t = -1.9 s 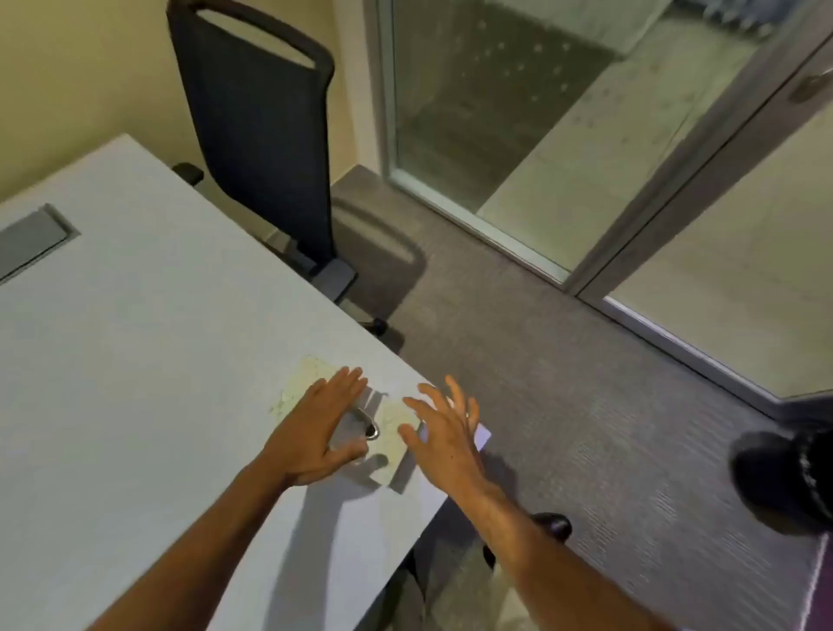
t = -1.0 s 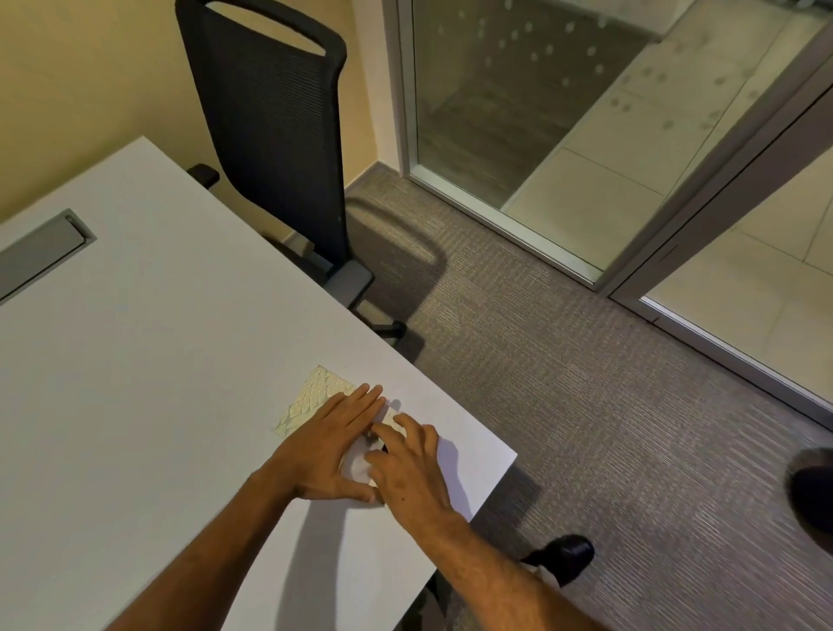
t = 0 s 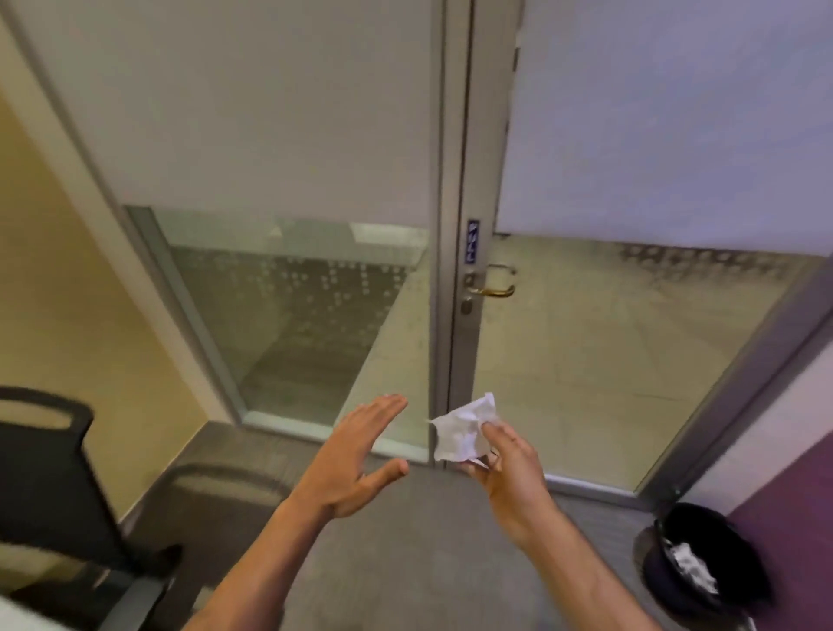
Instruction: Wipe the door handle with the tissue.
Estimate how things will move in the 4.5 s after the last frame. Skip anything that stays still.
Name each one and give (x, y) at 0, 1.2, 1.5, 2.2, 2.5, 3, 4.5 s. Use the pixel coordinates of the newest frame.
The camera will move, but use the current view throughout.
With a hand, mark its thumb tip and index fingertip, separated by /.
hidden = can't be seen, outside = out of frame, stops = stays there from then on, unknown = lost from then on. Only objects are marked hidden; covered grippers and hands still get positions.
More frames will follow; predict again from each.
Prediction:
white tissue: (463, 429) (528, 266) (500, 263) (495, 280) (487, 281) (462, 270) (466, 265)
left hand: (412, 457)/(404, 398) (497, 235)/(517, 214) (499, 239)/(517, 215) (500, 239)/(512, 222) stops
right hand: (480, 430)/(468, 426) (538, 281)/(528, 280) (508, 278)/(507, 288) (511, 288)/(511, 293) (501, 297)/(497, 296) (468, 303)/(466, 286) (468, 293)/(466, 291)

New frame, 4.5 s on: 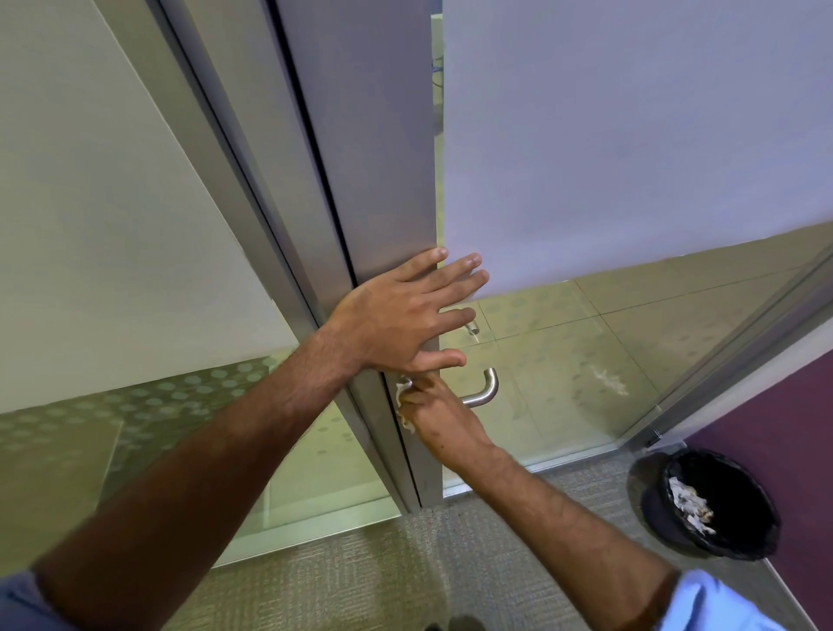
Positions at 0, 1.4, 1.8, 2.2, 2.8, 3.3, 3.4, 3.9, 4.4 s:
white tissue: (405, 394) (435, 419) (426, 411) (524, 382) (489, 377) (424, 402) (422, 400) (482, 416) (488, 375)
left hand: (466, 348)/(464, 297) (442, 294)/(470, 278) (441, 293)/(469, 279) (439, 295)/(472, 274) (432, 293)/(461, 275) stops
right hand: (418, 420)/(411, 417) (435, 426)/(427, 407) (423, 425)/(414, 399) (536, 387)/(521, 379) (492, 368)/(493, 386) (418, 409)/(412, 393) (416, 397)/(408, 389) (480, 415)/(470, 406) (504, 370)/(489, 375)

